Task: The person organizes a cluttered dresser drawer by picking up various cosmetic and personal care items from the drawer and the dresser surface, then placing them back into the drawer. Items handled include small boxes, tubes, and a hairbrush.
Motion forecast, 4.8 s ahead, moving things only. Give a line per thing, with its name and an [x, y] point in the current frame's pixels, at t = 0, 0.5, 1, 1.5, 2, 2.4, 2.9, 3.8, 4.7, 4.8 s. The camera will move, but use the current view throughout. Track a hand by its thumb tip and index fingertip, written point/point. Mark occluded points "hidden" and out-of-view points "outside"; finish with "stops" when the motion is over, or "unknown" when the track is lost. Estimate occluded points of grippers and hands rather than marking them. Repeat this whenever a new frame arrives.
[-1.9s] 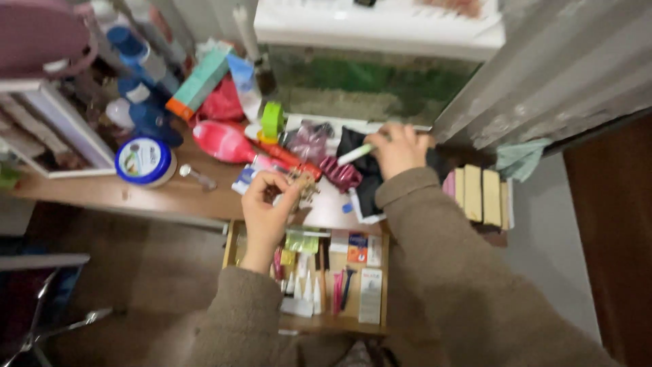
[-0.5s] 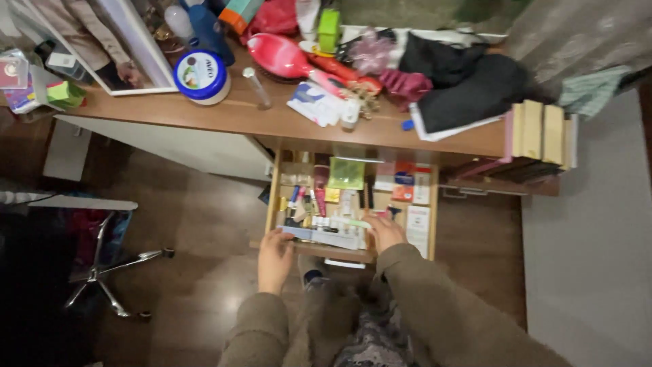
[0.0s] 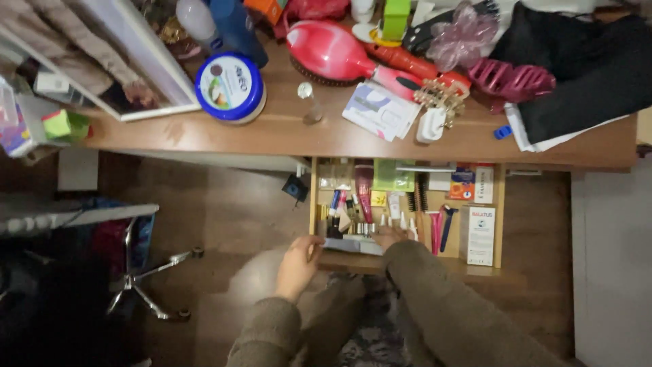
small white bottle: [431, 124] [431, 124] [431, 124] [431, 124] [426, 129] [444, 142] [428, 216] [427, 226] [396, 225] [396, 227]
left hand: [318, 250]/[323, 243] [281, 187]/[271, 157] [302, 188]/[295, 142] [306, 182]/[296, 140] [344, 193]/[324, 168] [335, 187]/[323, 163] [339, 233]/[342, 213] [350, 190]/[358, 196] [343, 227]/[342, 230] [355, 241]/[352, 235]
right hand: [370, 234]/[376, 229] [382, 204]/[365, 182] [352, 184]/[338, 141] [358, 169]/[344, 137] [407, 131]/[456, 119] [428, 146]/[457, 135] [423, 220]/[432, 212] [427, 225]/[438, 227] [392, 233]/[404, 222] [392, 235]/[403, 224]

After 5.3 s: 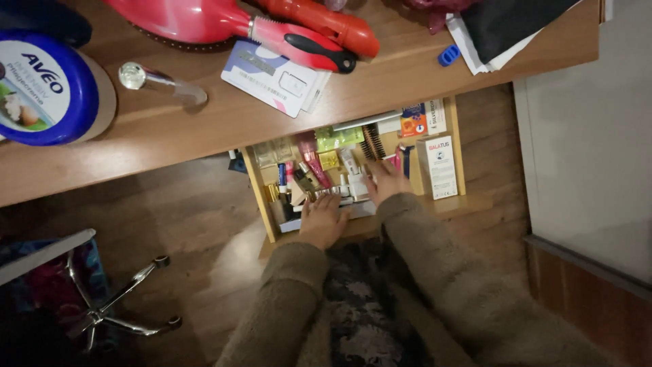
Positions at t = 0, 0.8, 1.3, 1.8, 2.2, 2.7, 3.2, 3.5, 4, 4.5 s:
left hand: [348, 211]/[340, 197] [300, 222]/[298, 212] [285, 225]/[284, 218] [279, 223]/[278, 216] [280, 223]/[279, 214] [264, 205]/[260, 212] [210, 295]/[239, 230] outside/[152, 335] outside outside
right hand: [366, 176]/[370, 161] [311, 128]/[322, 123] [279, 173]/[288, 173] [278, 182]/[288, 182] [295, 171]/[306, 172] [355, 159]/[350, 159] [329, 190]/[315, 184] [216, 296]/[200, 289] outside outside

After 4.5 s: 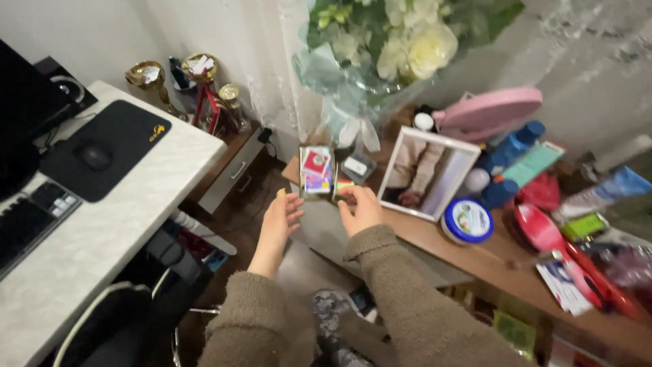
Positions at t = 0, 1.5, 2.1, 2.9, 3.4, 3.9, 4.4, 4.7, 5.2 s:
red coin case with white rim: [317, 160] [343, 178] [513, 317] outside outside outside outside outside outside
left hand: [280, 194]/[297, 196] [333, 161]/[343, 154] [522, 294]/[545, 299] outside outside outside outside outside outside
right hand: [340, 201]/[341, 194] [335, 189]/[348, 156] [507, 323]/[552, 308] outside outside outside outside outside outside

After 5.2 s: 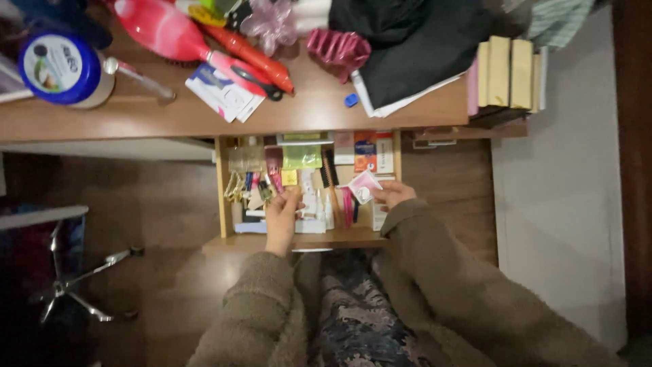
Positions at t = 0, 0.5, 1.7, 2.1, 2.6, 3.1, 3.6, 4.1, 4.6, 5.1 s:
red coin case with white rim: [365, 187] [335, 214] hidden hidden hidden hidden hidden hidden hidden hidden
left hand: [297, 190]/[300, 198] [305, 231]/[300, 232] [151, 202]/[195, 208] outside outside outside outside outside outside [15, 277]/outside
right hand: [371, 192]/[378, 184] [342, 220]/[347, 217] [301, 206]/[297, 183] [68, 235]/[26, 221] outside outside outside outside outside [54, 241]/[55, 207]

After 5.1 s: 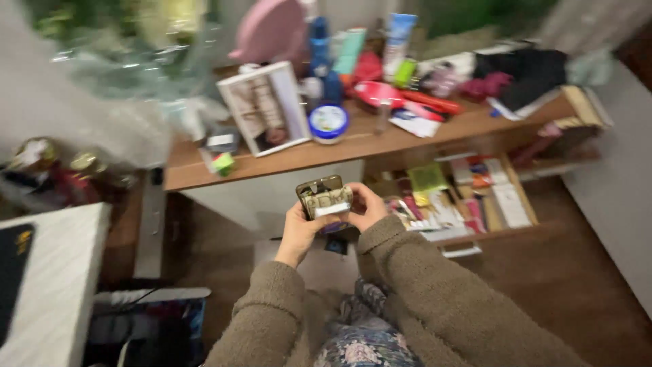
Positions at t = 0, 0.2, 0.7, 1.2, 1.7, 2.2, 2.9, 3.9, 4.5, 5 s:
phone case with colorful card pack: [326, 202] [428, 212] [534, 211] [462, 211] [433, 205] [398, 190] [393, 181] [401, 185] stops
left hand: [344, 219]/[329, 198] [439, 225]/[432, 203] [542, 213]/[524, 207] [467, 199]/[443, 215] [391, 215]/[390, 225] [395, 205]/[396, 218] [397, 205]/[395, 221] [373, 185]/[378, 201] [351, 213]/[359, 202] [255, 299]/[259, 280]
right hand: [335, 215]/[340, 187] [428, 217]/[435, 195] [514, 219]/[518, 212] [459, 223]/[456, 231] [444, 210]/[446, 215] [399, 196]/[412, 193] [383, 189]/[404, 182] [422, 185]/[427, 182] [431, 166]/[427, 157] [347, 192]/[340, 185]

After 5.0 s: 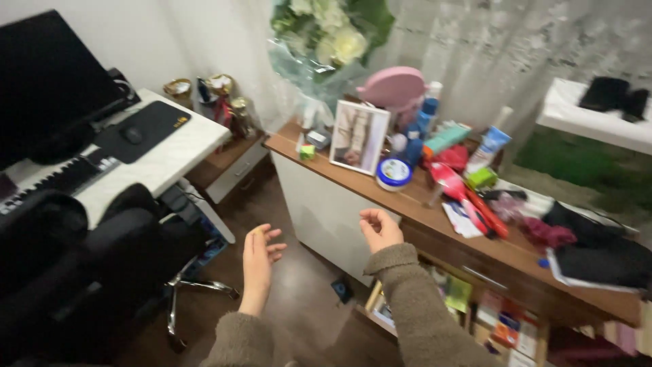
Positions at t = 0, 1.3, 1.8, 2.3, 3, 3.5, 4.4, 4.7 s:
green and pink sticky note pad: [308, 153] [310, 151] [292, 134] [269, 127] hidden hidden hidden hidden
gray plastic box with white label: [318, 139] [318, 139] [318, 139] [311, 140] [269, 124] [262, 136] [327, 227] [369, 277]
white card: [300, 143] [295, 134] [287, 131] stops
small black item: hidden [308, 121] [308, 121] [308, 121] [308, 121] [312, 145] [342, 229] hidden
left hand: [255, 231]/[267, 226] [290, 127]/[294, 134] [293, 123]/[294, 127] [273, 116]/[271, 124] [270, 120]/[276, 123] [258, 127]/[265, 132] [329, 220]/[333, 226] [372, 248]/[381, 272]
right hand: [364, 223]/[363, 215] [303, 157]/[312, 141] [287, 144]/[297, 121] [304, 147]/[317, 139] [261, 125]/[281, 108] [308, 145]/[311, 141] [328, 228]/[342, 221] [353, 274]/[388, 270]

